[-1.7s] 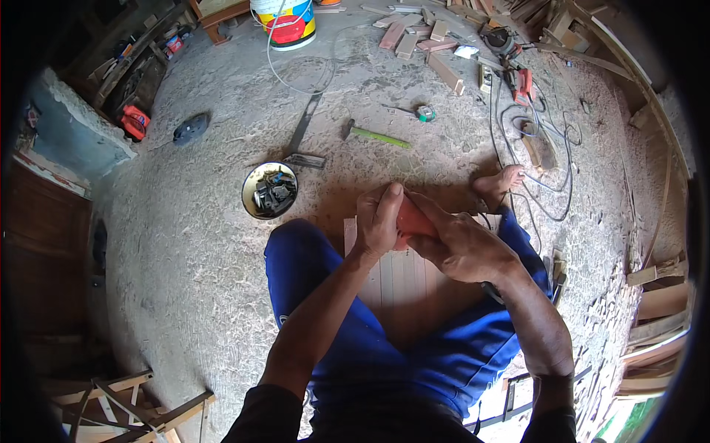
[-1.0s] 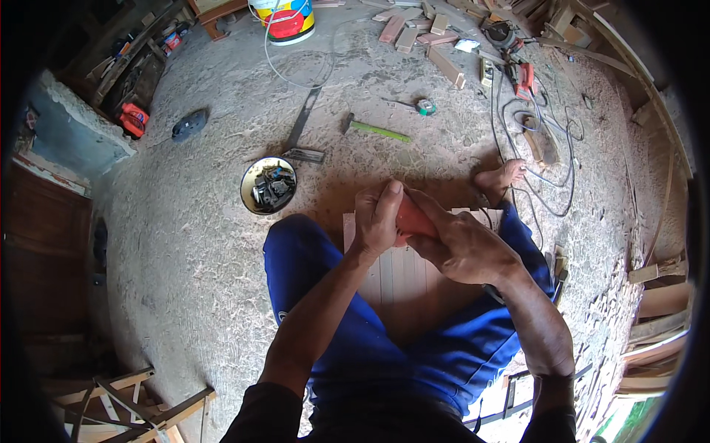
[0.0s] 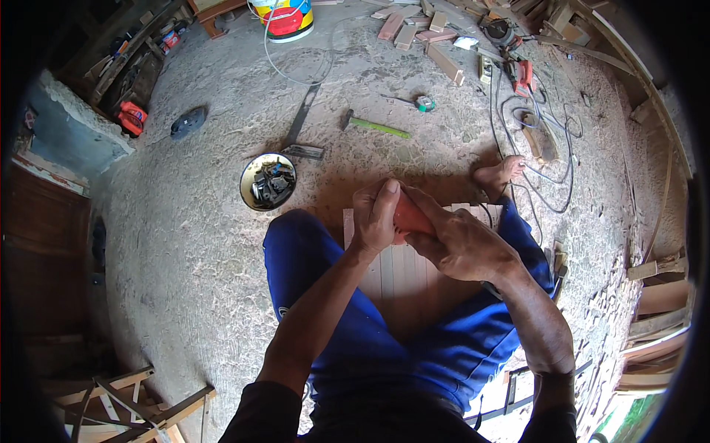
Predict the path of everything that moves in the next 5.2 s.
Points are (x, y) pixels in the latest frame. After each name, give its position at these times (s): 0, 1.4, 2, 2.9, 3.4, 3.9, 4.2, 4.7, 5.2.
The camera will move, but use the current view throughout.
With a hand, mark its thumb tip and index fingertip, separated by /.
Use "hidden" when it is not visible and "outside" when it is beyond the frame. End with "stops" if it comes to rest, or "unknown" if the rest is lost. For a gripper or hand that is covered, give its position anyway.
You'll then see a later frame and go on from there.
red electric drill: (409, 215) (407, 222) (418, 207) (417, 205) (416, 208) (418, 208) (417, 203) (408, 202) (410, 209)
left hand: (391, 181)/(405, 202) (394, 190)/(403, 210) (402, 171)/(409, 196) (401, 170)/(410, 195) (401, 172)/(411, 198) (404, 173)/(410, 198) (404, 169)/(409, 196) (390, 170)/(397, 196) (395, 178)/(401, 201)
right hand: (415, 242)/(410, 188) (413, 242)/(410, 198) (420, 235)/(418, 181) (419, 231)/(415, 176) (422, 237)/(416, 178) (421, 233)/(417, 181) (421, 227)/(418, 178) (410, 226)/(406, 175) (411, 231)/(409, 183)

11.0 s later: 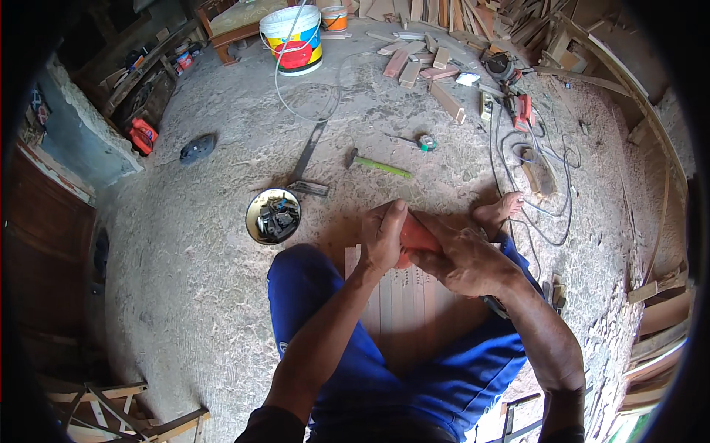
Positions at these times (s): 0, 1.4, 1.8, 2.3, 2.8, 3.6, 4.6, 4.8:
red electric drill: (417, 235) (414, 235) (410, 237) (411, 242) (407, 247) (412, 241) (414, 232) (414, 232)
left hand: (399, 198)/(405, 228) (397, 200)/(400, 229) (392, 204)/(398, 232) (398, 211)/(401, 235) (395, 220)/(398, 239) (395, 211)/(402, 234) (398, 198)/(408, 225) (398, 199)/(408, 224)

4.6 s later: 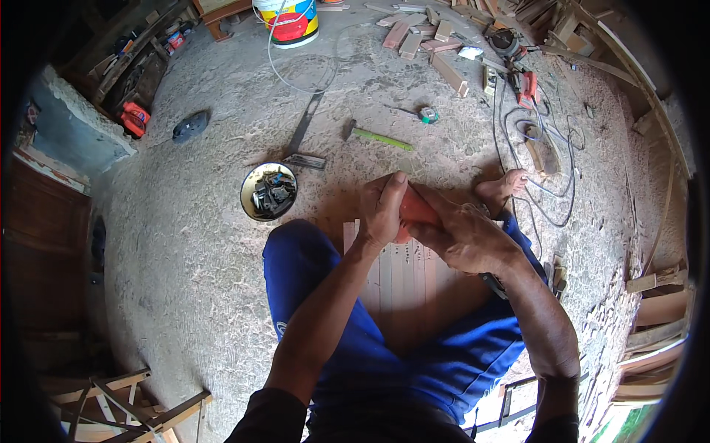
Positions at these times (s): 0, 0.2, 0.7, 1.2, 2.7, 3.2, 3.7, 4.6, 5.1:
red electric drill: (416, 207) (416, 207) (412, 210) (412, 214) (430, 198) (473, 177) (426, 202) (418, 206) (417, 205)
left hand: (399, 171)/(410, 199) (399, 172)/(410, 199) (393, 176)/(402, 204) (399, 181)/(402, 206) (406, 160)/(416, 174) (390, 297)/(410, 275) (400, 177)/(419, 171) (403, 171)/(406, 198) (403, 171)/(408, 196)
right hand: (418, 233)/(416, 185) (418, 233)/(417, 185) (412, 231)/(412, 186) (415, 233)/(414, 187) (437, 226)/(439, 171) (484, 199)/(494, 168) (441, 226)/(442, 173) (424, 228)/(418, 179) (422, 225)/(417, 184)

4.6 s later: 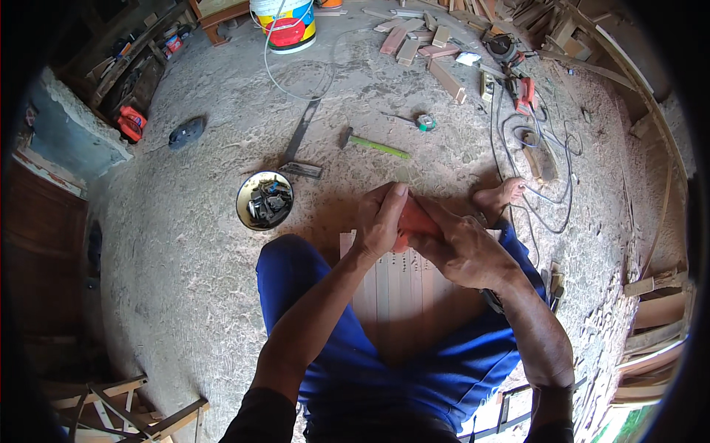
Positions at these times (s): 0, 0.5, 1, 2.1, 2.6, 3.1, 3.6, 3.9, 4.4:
red electric drill: (416, 219) (415, 218) (404, 231) (413, 225) (414, 222) (416, 218) (414, 220) (406, 214) (405, 223)
left hand: (401, 184)/(404, 211) (401, 183)/(406, 208) (393, 200)/(399, 221) (400, 188)/(403, 214) (401, 186)/(406, 210) (403, 183)/(406, 208) (401, 185)/(404, 211) (393, 182)/(397, 207) (393, 192)/(396, 217)
right hand: (422, 242)/(416, 192) (419, 239)/(415, 196) (409, 252)/(407, 208) (419, 249)/(413, 196) (418, 244)/(414, 196) (419, 238)/(417, 189) (417, 238)/(415, 190) (406, 233)/(408, 192) (404, 241)/(407, 198)

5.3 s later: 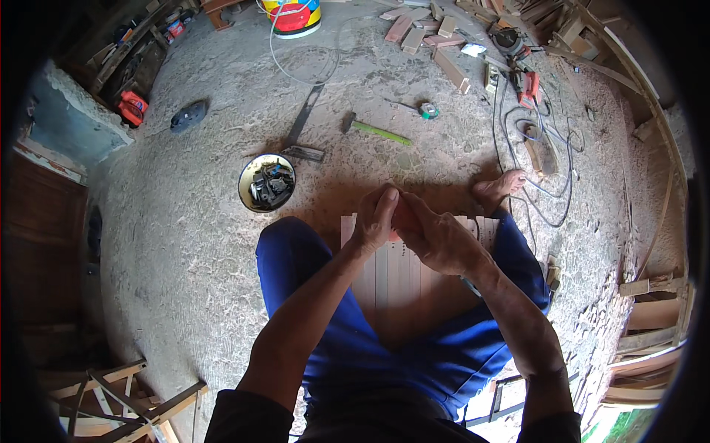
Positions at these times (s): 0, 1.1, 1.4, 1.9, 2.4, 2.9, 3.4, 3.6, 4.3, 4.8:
red electric drill: (404, 216) (418, 191) (413, 190) (412, 192) (415, 191) (412, 192) (409, 197) (408, 200) (407, 205) (422, 188)
left hand: (393, 189)/(401, 204) (400, 156)/(408, 185) (396, 156)/(407, 186) (397, 161)/(406, 189) (400, 160)/(406, 187) (399, 161)/(402, 187) (398, 168)/(402, 193) (395, 172)/(404, 195) (394, 178)/(399, 197) (405, 152)/(414, 181)
right hand: (405, 232)/(405, 191) (418, 219)/(416, 167) (412, 212)/(410, 167) (413, 211)/(412, 166) (415, 209)/(414, 165) (410, 207)/(416, 174) (407, 211)/(416, 180) (407, 213)/(414, 181) (407, 216)/(408, 180) (419, 208)/(417, 161)

